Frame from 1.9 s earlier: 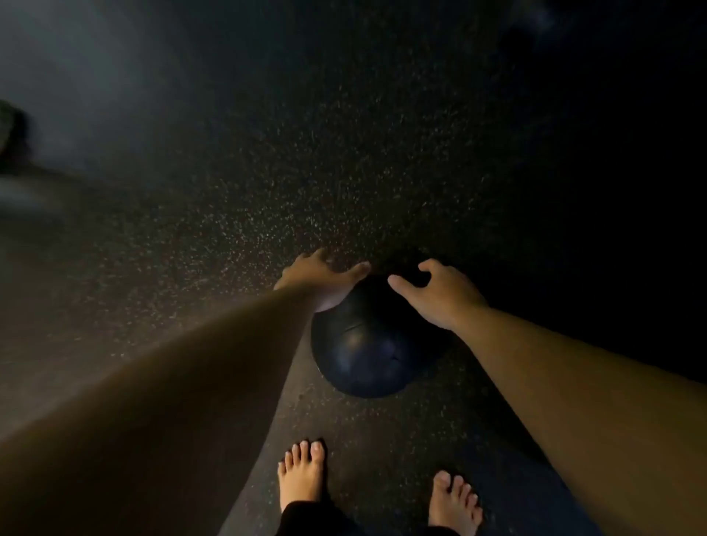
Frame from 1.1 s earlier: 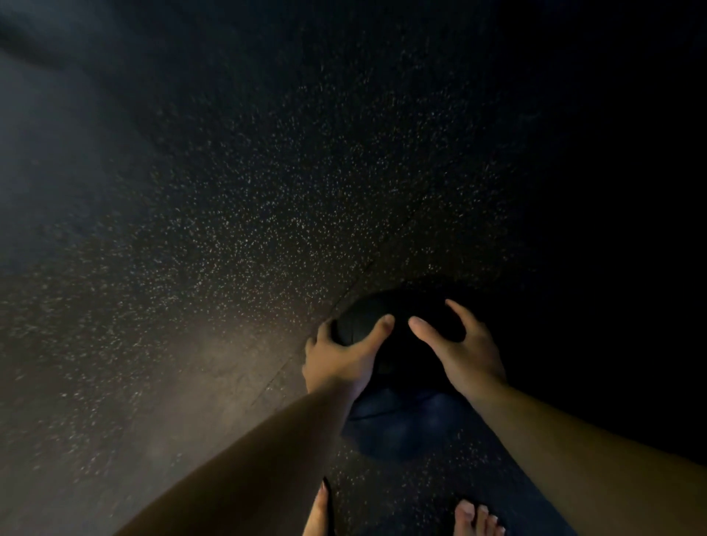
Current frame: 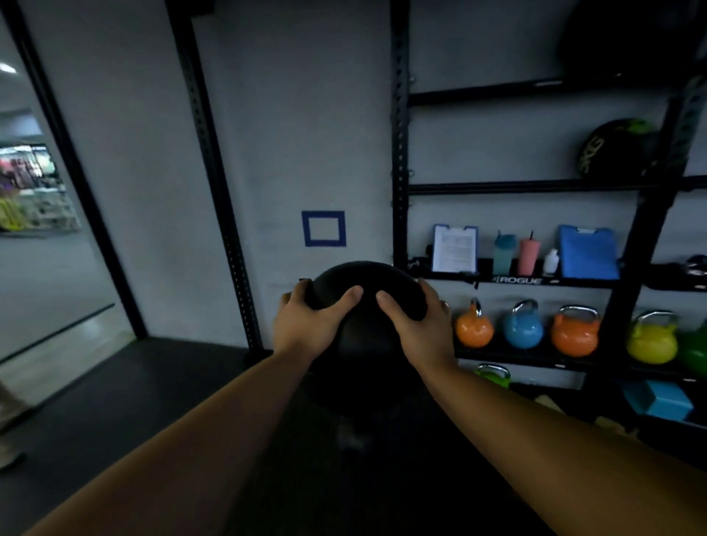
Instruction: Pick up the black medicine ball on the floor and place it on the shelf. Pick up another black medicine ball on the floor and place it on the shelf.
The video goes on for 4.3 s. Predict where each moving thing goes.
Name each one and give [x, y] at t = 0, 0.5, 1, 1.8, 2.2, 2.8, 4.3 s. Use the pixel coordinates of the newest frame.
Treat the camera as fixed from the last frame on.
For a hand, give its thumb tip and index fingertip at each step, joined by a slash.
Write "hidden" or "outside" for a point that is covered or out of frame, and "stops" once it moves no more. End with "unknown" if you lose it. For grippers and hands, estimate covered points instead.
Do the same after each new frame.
black 2KG medicine ball: [362, 334] [426, 214] [433, 171] [442, 156] [441, 163] stops
left hand: [363, 282]/[322, 273] [428, 180]/[393, 177] [435, 142]/[414, 138] [444, 143]/[425, 135] [448, 157]/[442, 139] [427, 178]/[419, 171] [326, 313]/[317, 309]
right hand: [387, 290]/[418, 273] [445, 183]/[468, 176] [446, 146]/[474, 140] [448, 141]/[459, 131] [453, 149]/[454, 139] [441, 174]/[450, 164] [351, 328]/[363, 323]

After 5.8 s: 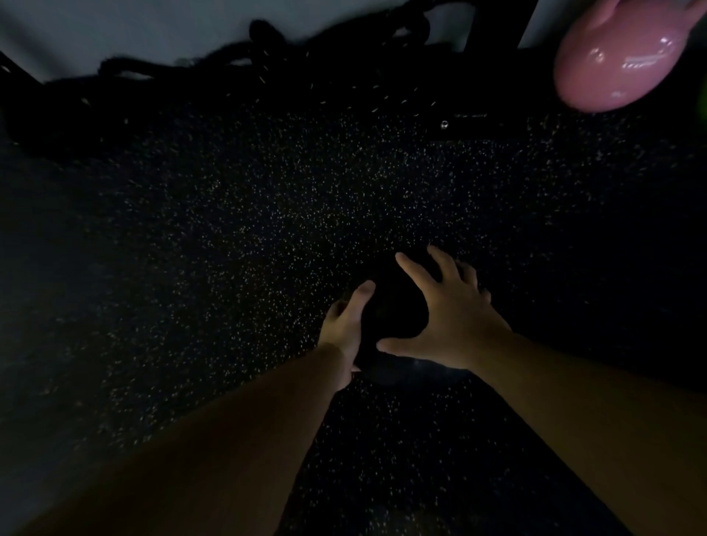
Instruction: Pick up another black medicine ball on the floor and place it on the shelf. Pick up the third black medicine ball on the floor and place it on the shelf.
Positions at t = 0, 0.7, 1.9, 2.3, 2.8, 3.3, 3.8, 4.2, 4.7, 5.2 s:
small black medicine ball: [407, 318] [432, 346] hidden hidden hidden hidden hidden hidden hidden hidden
left hand: [375, 278]/[372, 293] [384, 306]/[377, 330] unknown
right hand: [378, 336]/[401, 251] [387, 386]/[416, 280] unknown

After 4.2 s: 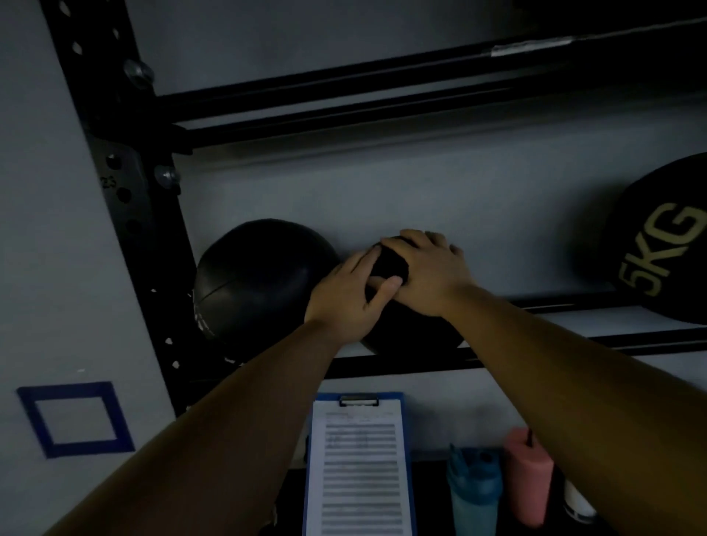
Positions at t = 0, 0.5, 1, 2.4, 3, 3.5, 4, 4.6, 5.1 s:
small black medicine ball: hidden hidden outside outside outside outside outside outside [587, 286]
left hand: [397, 278]/[376, 249] [340, 475]/[338, 394] unknown
right hand: [374, 282]/[383, 239] [461, 464]/[491, 378] unknown

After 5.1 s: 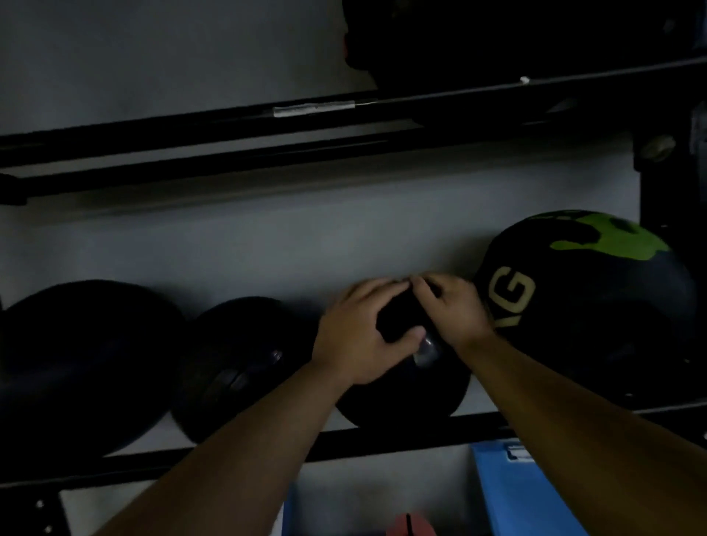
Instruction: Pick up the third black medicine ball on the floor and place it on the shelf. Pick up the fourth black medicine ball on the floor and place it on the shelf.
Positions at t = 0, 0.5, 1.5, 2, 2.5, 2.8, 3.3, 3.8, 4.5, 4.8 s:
small black medicine ball: [403, 359] [401, 365] hidden hidden hidden hidden hidden hidden [349, 374] [349, 374]
left hand: [416, 321]/[402, 285] [425, 338]/[403, 289] unknown
right hand: [412, 276]/[407, 289] [417, 285]/[416, 300] unknown

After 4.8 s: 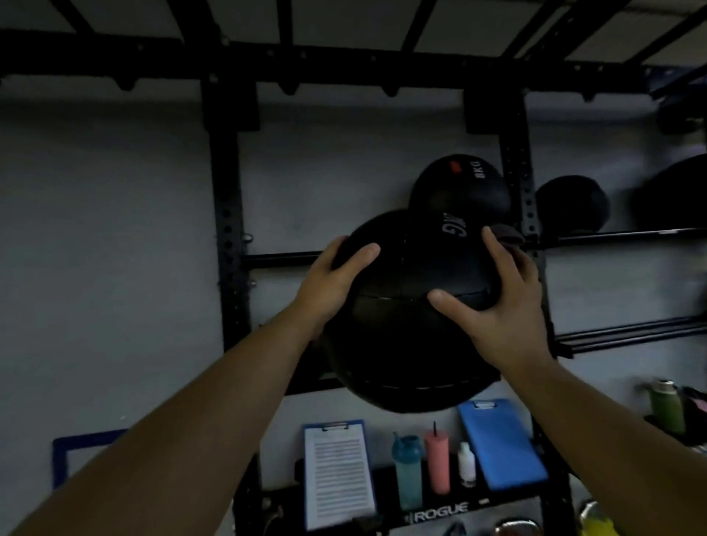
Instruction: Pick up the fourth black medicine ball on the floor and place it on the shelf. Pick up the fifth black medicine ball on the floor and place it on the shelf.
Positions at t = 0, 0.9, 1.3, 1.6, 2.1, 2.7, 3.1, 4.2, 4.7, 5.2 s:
black medicine ball with purple tabs: [418, 309] [309, 209] [296, 218] [295, 217] stops
left hand: [379, 243]/[369, 237] [301, 169]/[289, 169] [297, 221]/[273, 191] [294, 221]/[270, 194] [370, 328]/[359, 307] outside/[687, 423] outside outside outside outside
right hand: [438, 298]/[485, 227] [325, 183]/[338, 163] [309, 184]/[312, 178] [305, 227]/[316, 201] [403, 297]/[413, 282] outside outside outside outside outside

